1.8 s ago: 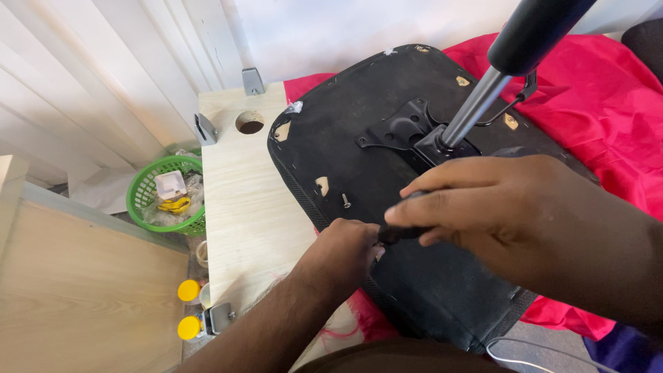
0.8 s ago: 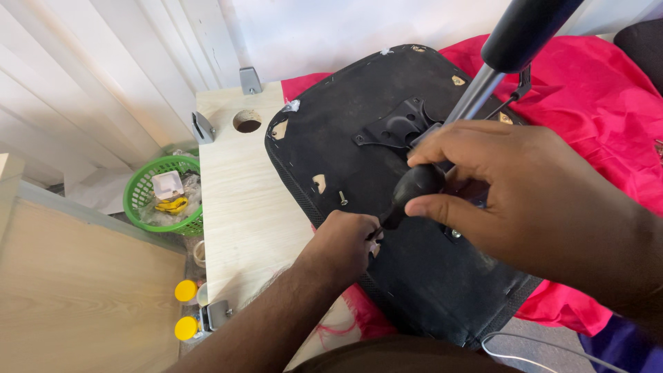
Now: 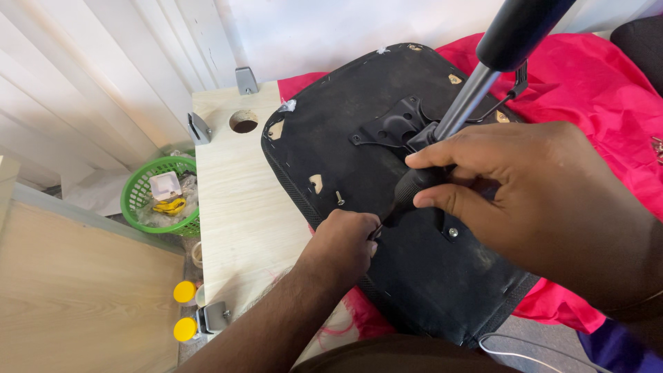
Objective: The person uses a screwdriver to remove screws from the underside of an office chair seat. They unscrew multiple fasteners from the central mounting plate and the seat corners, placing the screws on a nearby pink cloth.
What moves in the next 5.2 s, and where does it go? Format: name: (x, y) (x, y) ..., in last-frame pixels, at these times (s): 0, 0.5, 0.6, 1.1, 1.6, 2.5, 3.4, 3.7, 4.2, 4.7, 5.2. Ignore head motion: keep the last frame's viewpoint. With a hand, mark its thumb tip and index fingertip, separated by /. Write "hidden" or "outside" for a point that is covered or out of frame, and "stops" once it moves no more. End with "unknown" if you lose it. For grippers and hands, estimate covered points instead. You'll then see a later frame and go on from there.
black-handled screwdriver: (404, 199) (411, 202) (406, 206) (412, 190) (415, 186) (420, 205) (411, 203) (413, 199) (401, 203) (397, 211) (394, 197)
left hand: (376, 244)/(377, 242) (370, 244)/(376, 239) (371, 244)/(373, 243) (367, 244)/(377, 238) (364, 238)/(374, 236) (360, 243)/(369, 236) (359, 242)/(372, 239) (371, 254)/(360, 238) (371, 247)/(366, 241) (372, 252)/(374, 234) (372, 251)/(369, 239)
right hand: (423, 204)/(417, 164) (426, 228)/(422, 185) (423, 234)/(420, 187) (415, 210)/(437, 176) (399, 199)/(441, 176) (428, 215)/(435, 179) (405, 217)/(428, 181) (432, 202)/(432, 170) (406, 207)/(387, 178) (407, 187)/(385, 192) (403, 170)/(375, 165)

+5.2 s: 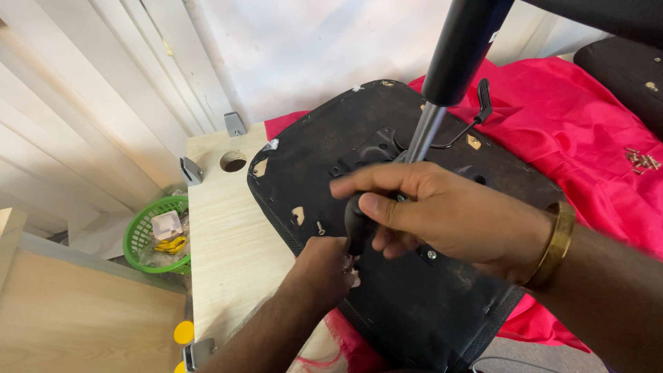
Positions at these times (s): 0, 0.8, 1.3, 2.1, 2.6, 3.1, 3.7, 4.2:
black-handled screwdriver: (356, 228) (356, 239) (360, 241) (357, 230) (347, 258) (358, 240) (355, 251) (366, 234)
left hand: (357, 277)/(352, 266) (349, 270)/(356, 263) (355, 271)/(363, 257) (351, 272)/(358, 267) (354, 266)/(372, 257) (348, 268)/(359, 260) (354, 268)/(368, 256) (352, 269)/(362, 260)
right hand: (360, 204)/(339, 199) (363, 227)/(355, 223) (355, 227)/(376, 222) (352, 207)/(344, 205) (347, 243)/(331, 241) (348, 229)/(340, 220) (364, 241)/(343, 240) (368, 227)/(374, 223)

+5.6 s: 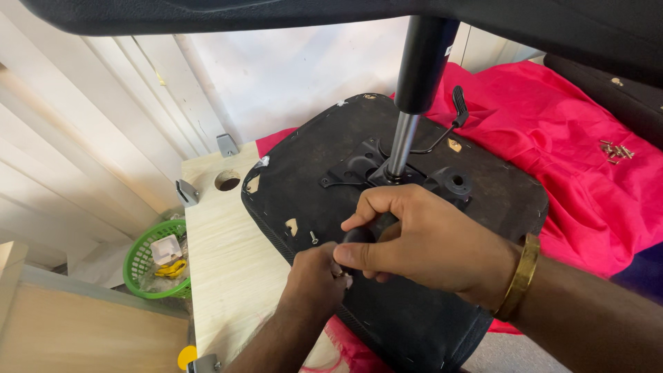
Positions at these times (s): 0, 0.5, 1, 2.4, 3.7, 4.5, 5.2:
black-handled screwdriver: (352, 245) (342, 248) (354, 242) (347, 248) (340, 258) (347, 262) (348, 267)
left hand: (346, 276)/(342, 266) (339, 274)/(346, 267) (343, 274)/(349, 265) (331, 273)/(337, 268) (342, 274)/(350, 266) (338, 283)/(351, 272) (342, 270)/(356, 266)
right hand: (344, 251)/(350, 242) (345, 264)/(328, 236) (341, 253)/(342, 237) (349, 228)/(336, 230) (350, 249)/(335, 249) (336, 248)/(353, 253) (349, 253)/(342, 256)

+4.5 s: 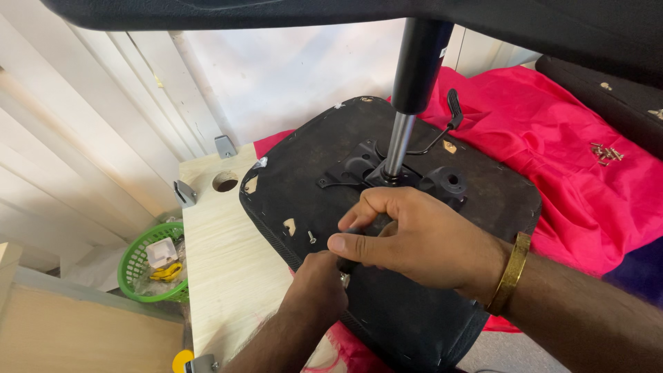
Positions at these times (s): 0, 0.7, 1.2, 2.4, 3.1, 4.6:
black-handled screwdriver: (349, 255) (350, 259) (345, 261) (351, 239) (347, 241) (372, 256)
left hand: (337, 280)/(351, 269) (341, 267)/(355, 263) (339, 270)/(345, 265) (342, 278)/(353, 267) (339, 274)/(349, 269) (344, 270)/(348, 270)
right hand: (339, 240)/(355, 246) (351, 245)/(344, 250) (340, 244)/(361, 251) (364, 225)/(344, 229) (358, 231)/(349, 229) (373, 261)/(355, 252)

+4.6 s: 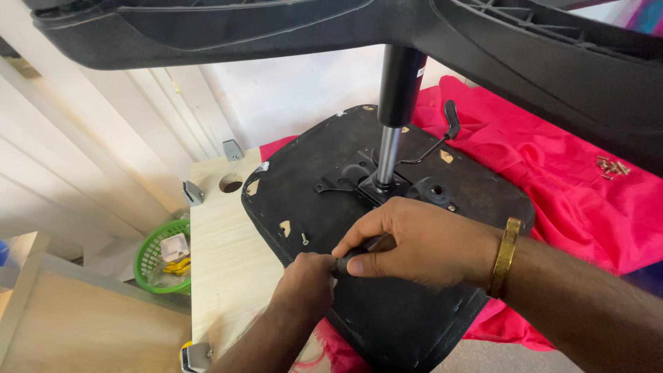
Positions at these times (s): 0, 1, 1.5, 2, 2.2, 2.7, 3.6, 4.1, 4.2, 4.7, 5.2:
black-handled screwdriver: (347, 263) (332, 246) (334, 243) (331, 252) (335, 242) (330, 249) (332, 241) (331, 244) (337, 238) (335, 241) (334, 243)
right hand: (346, 269)/(333, 259) (338, 243)/(332, 226) (330, 245)/(333, 228) (336, 246)/(333, 238) (330, 235)/(336, 228) (333, 247)/(320, 233) (342, 240)/(332, 223) (341, 244)/(323, 222) (354, 235)/(344, 219) (335, 237)/(357, 231) (336, 249)/(334, 225)

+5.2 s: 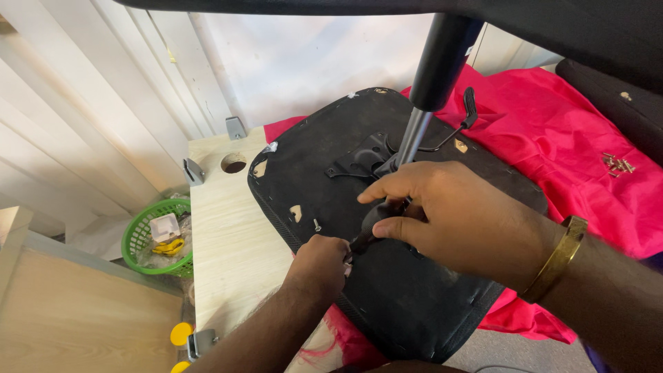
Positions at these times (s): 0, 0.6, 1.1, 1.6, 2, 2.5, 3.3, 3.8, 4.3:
black-handled screwdriver: (371, 227) (372, 233) (375, 237) (372, 238) (375, 233) (369, 238) (381, 231) (375, 241) (375, 238)
right hand: (375, 233)/(370, 207) (366, 224)/(380, 223) (373, 217)/(417, 235) (379, 235)/(376, 227) (369, 220)/(404, 231) (387, 244)/(374, 228) (383, 233)/(370, 215) (377, 252)/(377, 236) (376, 242)/(401, 235)

